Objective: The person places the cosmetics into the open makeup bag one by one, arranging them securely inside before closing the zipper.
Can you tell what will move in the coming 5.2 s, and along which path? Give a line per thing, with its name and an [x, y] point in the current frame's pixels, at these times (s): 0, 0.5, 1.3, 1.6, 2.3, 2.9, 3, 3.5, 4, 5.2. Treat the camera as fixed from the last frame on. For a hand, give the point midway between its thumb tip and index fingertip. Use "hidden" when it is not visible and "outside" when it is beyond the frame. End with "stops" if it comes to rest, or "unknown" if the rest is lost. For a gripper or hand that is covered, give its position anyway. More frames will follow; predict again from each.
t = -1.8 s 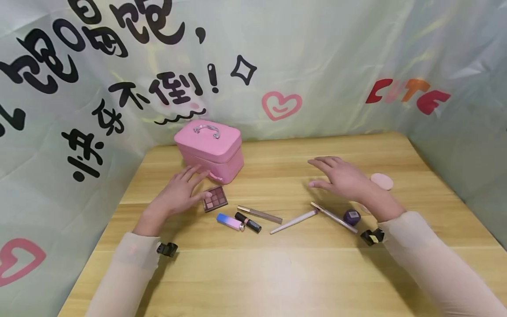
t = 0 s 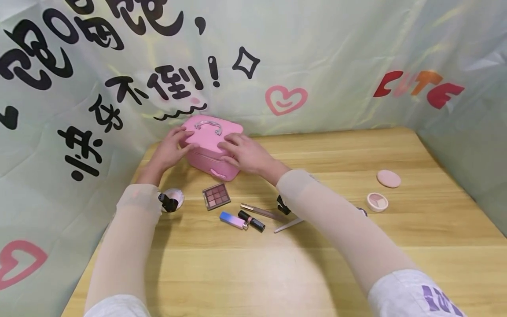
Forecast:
pink makeup case: [214, 148] [218, 148] [235, 152] [240, 153] [261, 155] [283, 157] [285, 158] [297, 161] [293, 161] [296, 165]
left hand: [199, 138] [204, 140] [224, 143] [230, 144] [250, 147] [270, 149] [273, 150] [285, 154] [307, 176] [288, 177]
right hand: [224, 152] [232, 152] [253, 157] [260, 159] [281, 163] [303, 168] [305, 169] [319, 171] [324, 164] [312, 179]

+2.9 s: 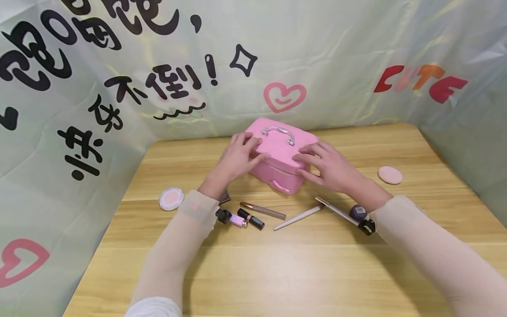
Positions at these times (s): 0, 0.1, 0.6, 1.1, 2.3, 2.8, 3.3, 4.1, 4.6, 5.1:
pink makeup case: [280, 156] [283, 156] [295, 159] [291, 159] [293, 163] [292, 163] [292, 163] [294, 162] stops
left hand: [268, 148] [271, 149] [283, 153] [305, 174] [286, 175] [285, 176] [287, 177] [281, 170] [284, 184] [283, 184]
right hand: [300, 166] [303, 168] [316, 170] [322, 162] [309, 177] [306, 178] [300, 179] [305, 170] [321, 157] [340, 147]

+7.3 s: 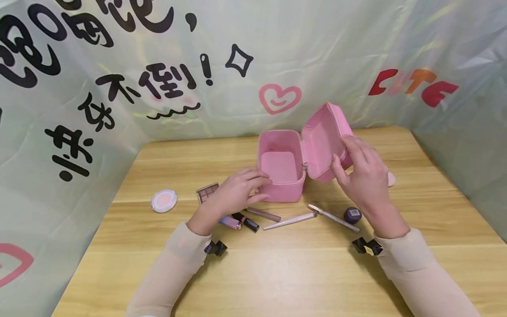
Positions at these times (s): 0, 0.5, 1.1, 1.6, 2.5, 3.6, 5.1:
brown makeup pencil with gold cap: [259, 212] [259, 212] [259, 212] [259, 212] [259, 213] [257, 202] [267, 166]
left hand: [274, 192] [262, 202] [249, 211] [254, 210] [260, 215] [255, 203] [266, 166]

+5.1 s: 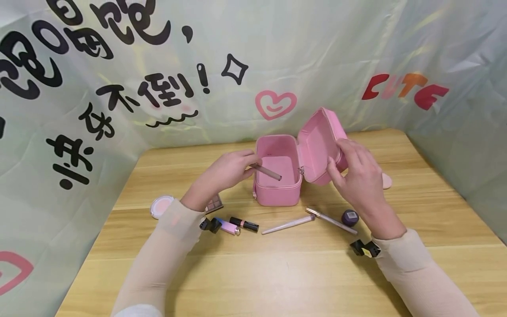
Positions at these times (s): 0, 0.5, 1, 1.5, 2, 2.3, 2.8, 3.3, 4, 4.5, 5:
brown makeup pencil with gold cap: [263, 170] [276, 166] [281, 173] stops
left hand: [262, 170] [274, 163] [281, 170] [285, 170] [287, 167] [283, 168] [270, 174] [253, 187] [253, 204] [253, 215] [256, 224]

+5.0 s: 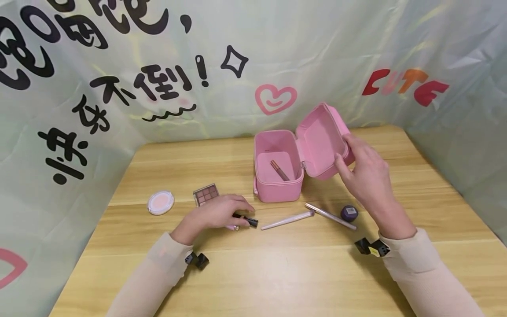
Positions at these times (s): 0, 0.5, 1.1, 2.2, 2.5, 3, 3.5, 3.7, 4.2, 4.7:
black lipstick tube: [246, 220] [246, 219] [244, 215] [240, 206] [239, 199] [249, 177] [264, 165] [269, 163] [277, 167] [281, 171]
left hand: [256, 220] [255, 223] [254, 220] [248, 210] [247, 203] [256, 182] [271, 168] [274, 166] [282, 172] [285, 172]

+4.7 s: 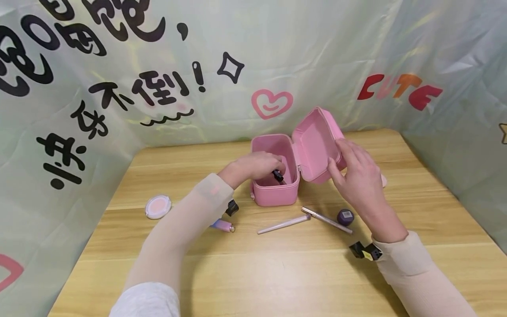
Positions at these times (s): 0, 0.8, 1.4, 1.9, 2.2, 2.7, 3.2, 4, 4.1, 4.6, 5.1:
black lipstick tube: [276, 174] [260, 182] stops
left hand: [282, 175] [285, 170] [268, 169] [253, 185] [246, 194] [239, 210] [238, 221] [235, 228] stops

